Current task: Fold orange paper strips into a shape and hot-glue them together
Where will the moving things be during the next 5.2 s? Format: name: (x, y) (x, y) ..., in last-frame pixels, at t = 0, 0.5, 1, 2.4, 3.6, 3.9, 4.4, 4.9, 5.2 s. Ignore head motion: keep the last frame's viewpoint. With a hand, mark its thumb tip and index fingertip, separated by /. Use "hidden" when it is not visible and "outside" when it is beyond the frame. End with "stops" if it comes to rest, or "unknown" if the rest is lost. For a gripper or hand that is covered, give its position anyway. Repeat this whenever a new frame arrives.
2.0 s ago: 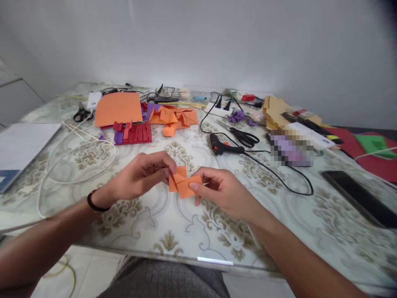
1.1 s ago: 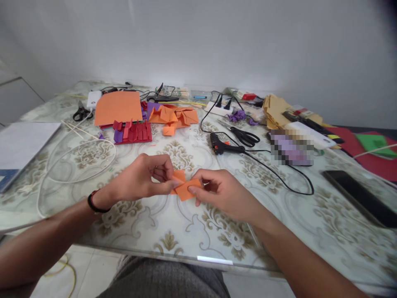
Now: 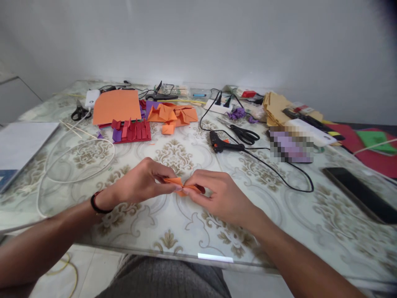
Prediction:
folded orange paper: (182, 187) (182, 186) (182, 188) (181, 181) (182, 188) (181, 184) (183, 182) stops
left hand: (181, 188)/(176, 192) (180, 182)/(177, 191) (182, 185)/(178, 193) (179, 181)/(181, 181) (173, 179)/(178, 183) (170, 173)/(174, 178) (177, 176)/(180, 178) (176, 170)/(182, 173) (176, 175)/(181, 175)
right hand: (185, 189)/(188, 196) (185, 186)/(186, 195) (184, 188)/(190, 198) (186, 183)/(184, 181) (191, 187)/(191, 189) (195, 184)/(195, 186) (184, 187)/(183, 181) (189, 173)/(185, 169) (193, 179)/(189, 184)

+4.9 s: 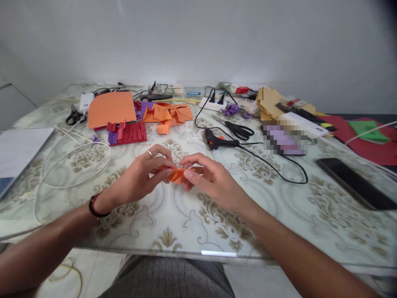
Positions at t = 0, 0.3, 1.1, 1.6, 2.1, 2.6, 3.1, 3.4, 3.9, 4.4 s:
folded orange paper: (177, 175) (177, 178) (178, 184) (183, 183) (183, 189) (182, 177) (187, 186) (187, 182) (173, 172) (177, 169)
left hand: (171, 169)/(177, 172) (171, 174)/(177, 174) (171, 175)/(174, 178) (173, 174)/(177, 174) (174, 180)/(177, 182) (167, 177)/(170, 180) (162, 174)/(166, 178) (168, 170)/(166, 172) (168, 161)/(163, 175) (171, 174)/(179, 158)
right hand: (184, 172)/(180, 168) (187, 177)/(184, 183) (187, 180)/(185, 182) (184, 176)/(184, 179) (183, 182)/(181, 186) (188, 182)/(186, 185) (191, 181)/(190, 184) (188, 174)/(189, 178) (181, 187)/(177, 170) (185, 177)/(183, 178)

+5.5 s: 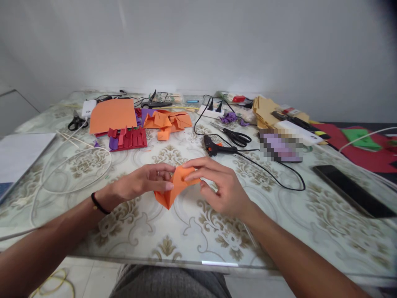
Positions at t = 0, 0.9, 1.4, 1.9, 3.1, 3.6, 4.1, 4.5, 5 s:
folded orange paper: (174, 184) (173, 181) (173, 181) (174, 183) (179, 179) (174, 182) (179, 198) (178, 199) (179, 202)
left hand: (174, 186)/(179, 176) (175, 185)/(170, 181) (172, 188)/(175, 171) (174, 189)/(177, 182) (176, 189)/(179, 183) (175, 181)/(173, 147) (171, 195)/(174, 191) (169, 194)/(176, 191) (165, 196)/(176, 200)
right hand: (202, 183)/(186, 184) (186, 180)/(182, 180) (184, 185)/(181, 183) (185, 185)/(179, 186) (183, 175)/(183, 172) (179, 180)/(179, 179) (177, 190)/(178, 196) (178, 193)/(181, 198) (178, 197)/(183, 200)

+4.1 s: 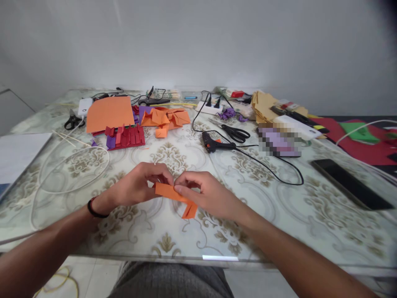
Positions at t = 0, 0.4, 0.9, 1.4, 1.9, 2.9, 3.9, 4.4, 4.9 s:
folded orange paper: (177, 195) (177, 196) (177, 199) (170, 189) (172, 176) (172, 194) (177, 204) (178, 200) (175, 188)
left hand: (169, 193)/(172, 188) (168, 192)/(174, 189) (164, 194)/(174, 197) (171, 179)/(169, 174) (171, 175)/(174, 163) (170, 189)/(164, 193) (171, 201)/(166, 203) (172, 199)/(172, 190) (169, 186)/(177, 182)
right hand: (176, 187)/(177, 194) (177, 190)/(179, 195) (177, 194)/(181, 197) (174, 189)/(179, 193) (177, 176)/(182, 180) (189, 191)/(171, 184) (184, 194)/(174, 199) (183, 191)/(177, 192) (179, 184)/(173, 175)

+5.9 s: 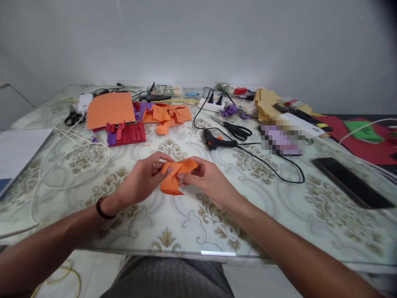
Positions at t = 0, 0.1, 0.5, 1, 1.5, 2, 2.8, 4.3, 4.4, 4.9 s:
folded orange paper: (175, 175) (175, 176) (177, 178) (174, 178) (177, 178) (177, 178) (176, 180) (170, 187) stops
right hand: (177, 175)/(179, 169) (175, 176)/(177, 172) (176, 173)/(181, 176) (180, 170)/(177, 176) (185, 171)/(184, 165) (193, 173)/(182, 170) (182, 172)/(178, 162) (175, 177)/(175, 181) (175, 176)/(175, 179) (177, 176)/(178, 181)

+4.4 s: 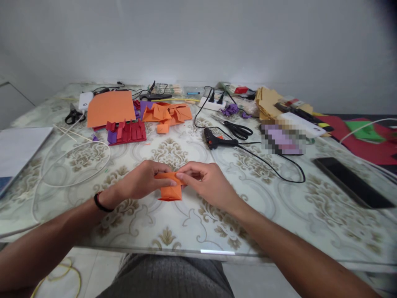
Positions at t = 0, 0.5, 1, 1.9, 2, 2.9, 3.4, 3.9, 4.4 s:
folded orange paper: (171, 185) (169, 187) (164, 174) (172, 185) (173, 185) (171, 188) (168, 185) (173, 191) (175, 185)
left hand: (177, 182)/(171, 186) (176, 176)/(168, 187) (168, 165)/(159, 173) (172, 171)/(160, 184) (171, 171)/(160, 184) (173, 173)/(168, 185) (173, 178)/(165, 184) (174, 174)/(161, 185) (176, 172)/(178, 181)
right hand: (176, 175)/(176, 178) (177, 175)/(179, 180) (187, 168)/(190, 171) (180, 174)/(182, 181) (180, 174)/(183, 181) (177, 175)/(176, 179) (178, 174)/(179, 180) (179, 177)/(180, 180) (175, 176)/(183, 179)

